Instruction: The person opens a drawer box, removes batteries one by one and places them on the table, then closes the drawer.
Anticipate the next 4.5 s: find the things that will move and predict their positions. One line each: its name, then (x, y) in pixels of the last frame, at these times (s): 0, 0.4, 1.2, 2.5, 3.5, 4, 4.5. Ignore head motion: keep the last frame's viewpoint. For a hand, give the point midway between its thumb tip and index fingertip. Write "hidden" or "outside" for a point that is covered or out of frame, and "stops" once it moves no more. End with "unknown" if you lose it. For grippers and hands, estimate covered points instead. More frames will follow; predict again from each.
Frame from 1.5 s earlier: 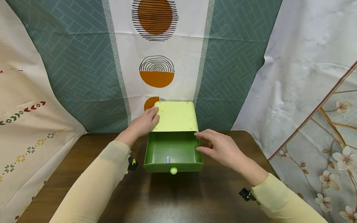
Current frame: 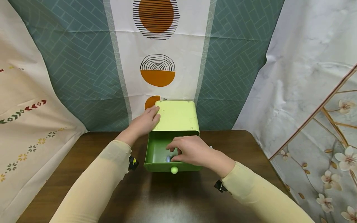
small blue battery: (168, 159) (168, 159) (169, 159) (170, 151) stops

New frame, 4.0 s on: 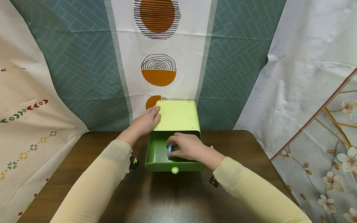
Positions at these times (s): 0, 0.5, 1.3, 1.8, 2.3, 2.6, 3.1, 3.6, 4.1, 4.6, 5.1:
small blue battery: (170, 149) (170, 148) (171, 146) (170, 146) (171, 145) (173, 142) (183, 138) (196, 137) (212, 138) (222, 141) (225, 143)
right hand: (166, 153) (167, 151) (166, 148) (167, 148) (168, 148) (171, 146) (181, 142) (193, 140) (210, 140) (220, 142) (223, 144)

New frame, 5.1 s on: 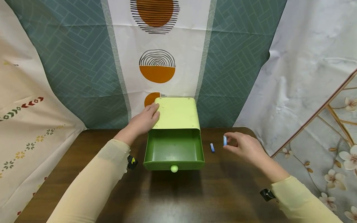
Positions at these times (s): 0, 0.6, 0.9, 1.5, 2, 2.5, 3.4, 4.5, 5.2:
small blue battery: (225, 141) (227, 145) (226, 147) (225, 148) (223, 148) (220, 148) stops
right hand: (223, 142) (224, 146) (223, 148) (222, 148) (219, 149) (218, 148) (214, 146) (215, 146) (217, 142)

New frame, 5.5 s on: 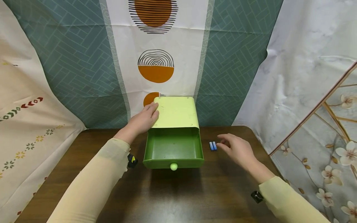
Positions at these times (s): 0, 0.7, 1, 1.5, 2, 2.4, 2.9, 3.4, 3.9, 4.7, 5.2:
green drawer with round knob: (173, 149) (173, 149) (173, 149) (173, 149) (173, 149) (173, 149) (173, 149) (174, 150) (174, 150) (174, 145) (173, 142)
right hand: (216, 142) (210, 147) (204, 150) (198, 155) (191, 160) (181, 167) (173, 169) (173, 168) (172, 167) (173, 160) (172, 155)

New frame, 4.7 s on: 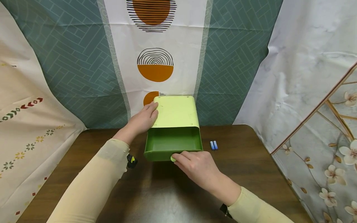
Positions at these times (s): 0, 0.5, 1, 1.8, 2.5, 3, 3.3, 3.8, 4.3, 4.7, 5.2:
green drawer with round knob: (173, 144) (173, 141) (174, 137) (174, 132) stops
right hand: (172, 160) (171, 155) (172, 146) (171, 137) (172, 136) (173, 136) (177, 141) (177, 148) (174, 146) stops

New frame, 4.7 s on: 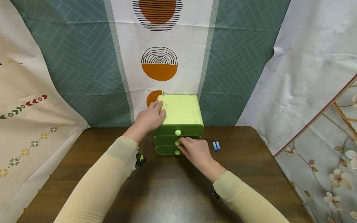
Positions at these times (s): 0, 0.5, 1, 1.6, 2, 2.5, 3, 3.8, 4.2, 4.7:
green drawer with round knob: (177, 141) (178, 141) (178, 141) (178, 141) (178, 141) (178, 140) (177, 143) (177, 147) stops
right hand: (176, 146) (176, 146) (176, 146) (177, 146) (175, 146) (176, 145) (175, 149) (175, 155) (175, 157) (176, 159)

